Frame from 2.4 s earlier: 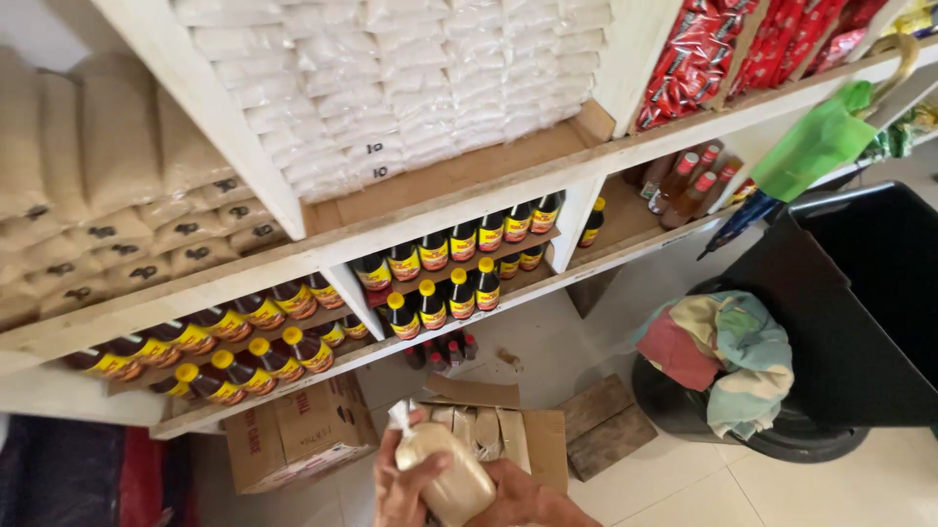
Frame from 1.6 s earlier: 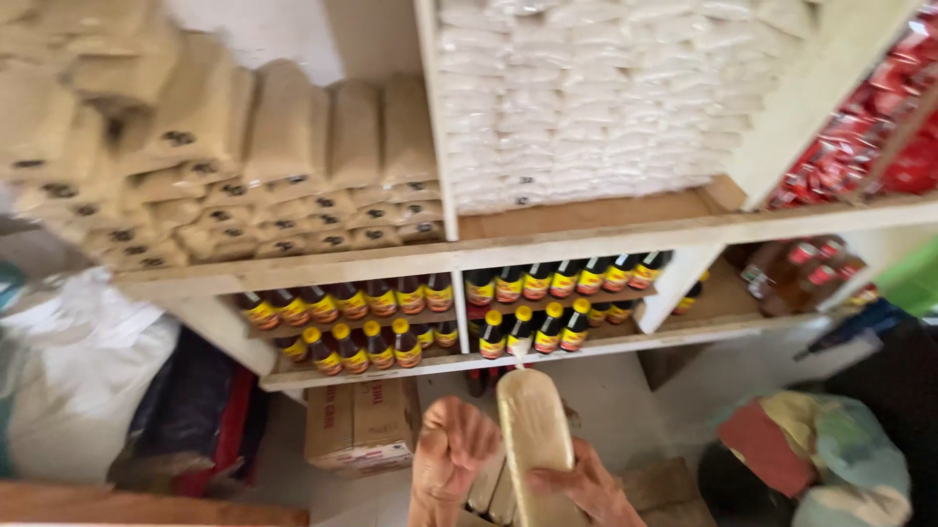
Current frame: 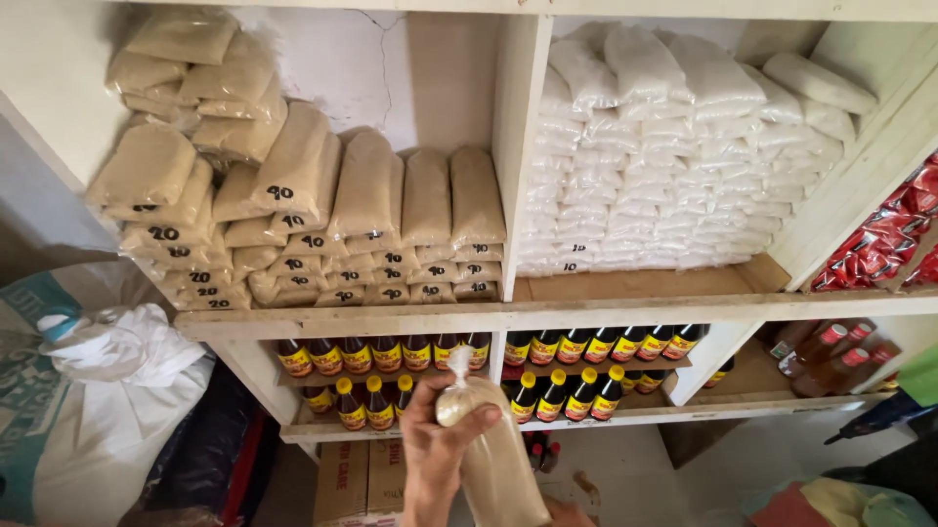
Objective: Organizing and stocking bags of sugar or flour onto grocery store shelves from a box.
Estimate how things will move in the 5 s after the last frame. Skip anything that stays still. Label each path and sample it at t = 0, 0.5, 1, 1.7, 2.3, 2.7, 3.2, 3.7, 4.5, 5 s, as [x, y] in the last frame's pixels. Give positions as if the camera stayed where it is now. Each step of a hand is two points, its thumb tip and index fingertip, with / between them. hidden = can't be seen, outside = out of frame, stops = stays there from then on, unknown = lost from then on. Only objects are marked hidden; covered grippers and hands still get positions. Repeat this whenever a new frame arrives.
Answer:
long bag of brown sugar: [495, 457] [498, 431] [458, 405] [425, 244] [415, 172] [412, 177] [410, 175] [410, 180] stops
left hand: [493, 412]/[465, 380] [506, 395]/[487, 365] [435, 329]/[439, 322] [425, 245]/[410, 217] [419, 234]/[408, 193] [413, 235]/[405, 203] [408, 232]/[406, 201] [414, 238]/[434, 200] [448, 257]/[437, 193] [423, 238]/[444, 208]

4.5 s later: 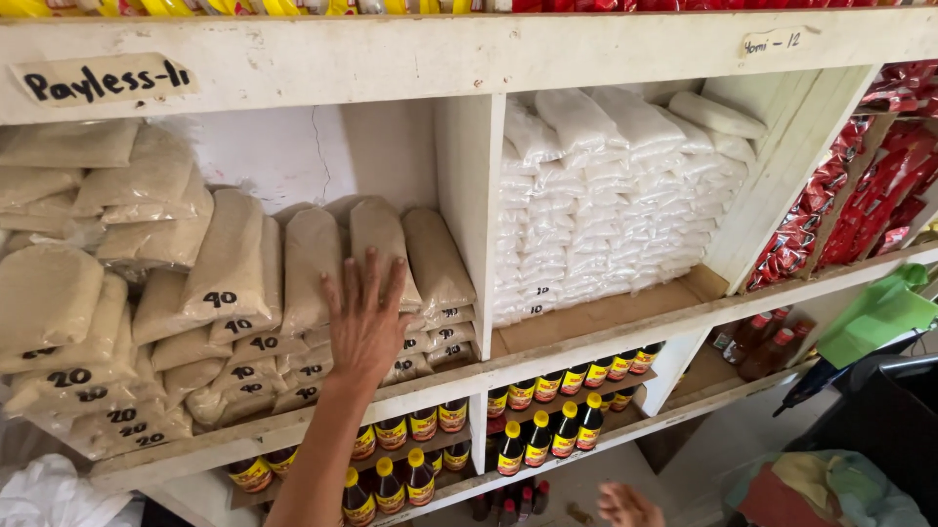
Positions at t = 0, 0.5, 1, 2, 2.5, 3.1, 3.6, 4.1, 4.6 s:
long bag of brown sugar: [383, 253] [383, 253] [383, 253] [366, 250] [367, 247] [365, 245] [376, 262] stops
left hand: [415, 318]/[394, 256] [386, 304]/[403, 269] [378, 297]/[395, 263] [389, 321]/[344, 260] [387, 315]/[347, 258] [376, 304]/[350, 255] [377, 306]/[353, 261] [377, 292]/[363, 264] [502, 438]/[493, 414]

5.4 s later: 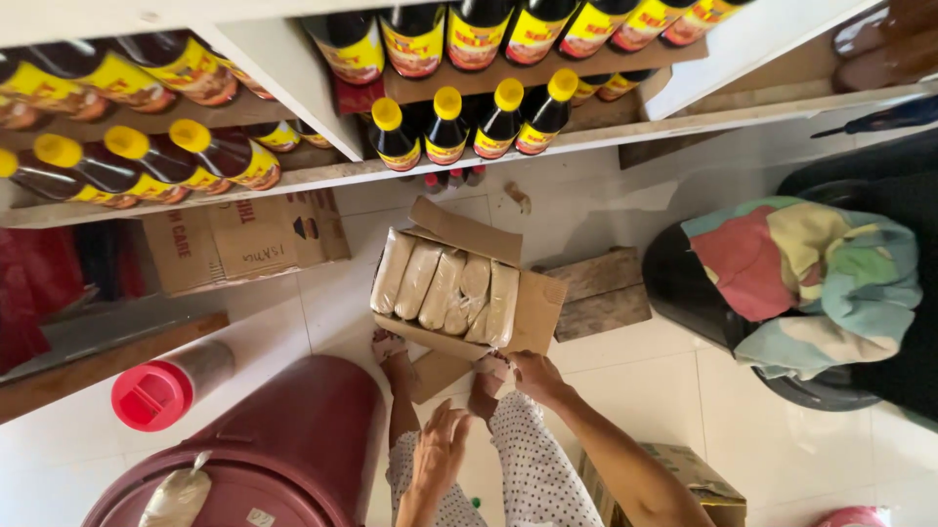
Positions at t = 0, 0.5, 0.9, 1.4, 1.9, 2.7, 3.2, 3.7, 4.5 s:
long bag of brown sugar: [501, 305] [501, 305] [501, 305] [506, 304] [487, 344] [455, 447] [455, 440] [430, 373] [392, 346]
left hand: [466, 418]/[464, 411] [479, 433]/[473, 424] [478, 442]/[473, 433] [478, 442]/[473, 434] [480, 436]/[456, 405] [482, 489]/[482, 460] [493, 513]/[471, 446] [438, 491]/[430, 411] [294, 481]/[267, 383]
right hand: [518, 372]/[506, 354] [501, 356]/[487, 341] [498, 345]/[484, 335] [500, 343]/[498, 341] [489, 372]/[482, 350] [443, 473]/[450, 413] [440, 448]/[434, 396] [414, 468]/[419, 368] outside/[348, 468]

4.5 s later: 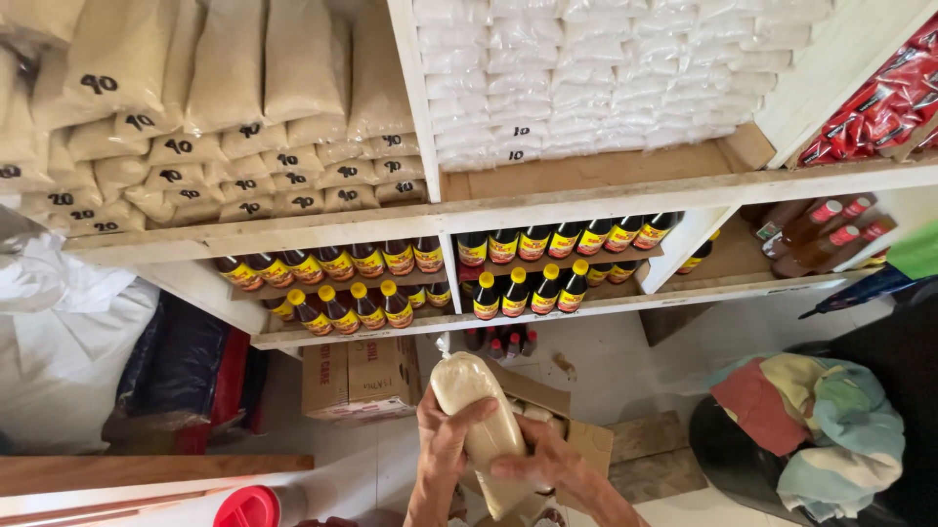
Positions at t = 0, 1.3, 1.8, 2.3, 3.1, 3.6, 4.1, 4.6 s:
long bag of brown sugar: [482, 430] [420, 398] [369, 280] [364, 99] [410, 73] [375, 70] [379, 63] [399, 77]
left hand: [489, 402]/[472, 372] [385, 357]/[373, 327] [284, 213]/[310, 200] [307, 13]/outside [380, 5]/outside outside [341, 16]/[329, 6] [366, 32]/outside
right hand: [498, 470]/[490, 440] [453, 452]/[451, 406] [405, 351]/[408, 323] [367, 177]/[373, 144] [369, 160]/[386, 111] [354, 167]/[325, 106] [354, 130]/[324, 80] [367, 165]/[342, 111]

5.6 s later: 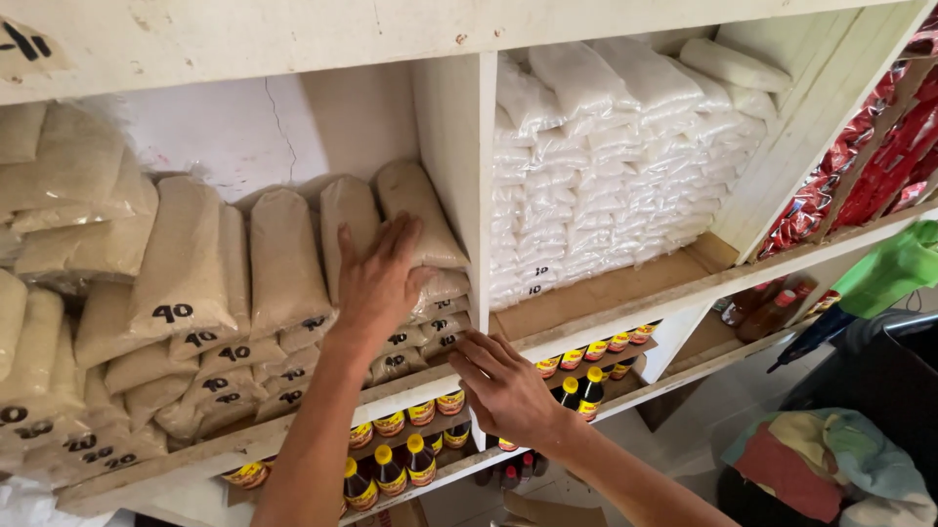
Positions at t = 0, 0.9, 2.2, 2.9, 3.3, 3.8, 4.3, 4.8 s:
left hand: [437, 275]/[420, 222] [408, 305]/[346, 246] outside outside outside outside outside outside
right hand: [470, 385]/[455, 357] [550, 507]/[544, 484] outside outside outside [568, 507]/[564, 492] [542, 497]/[538, 467] [566, 517]/[547, 493]

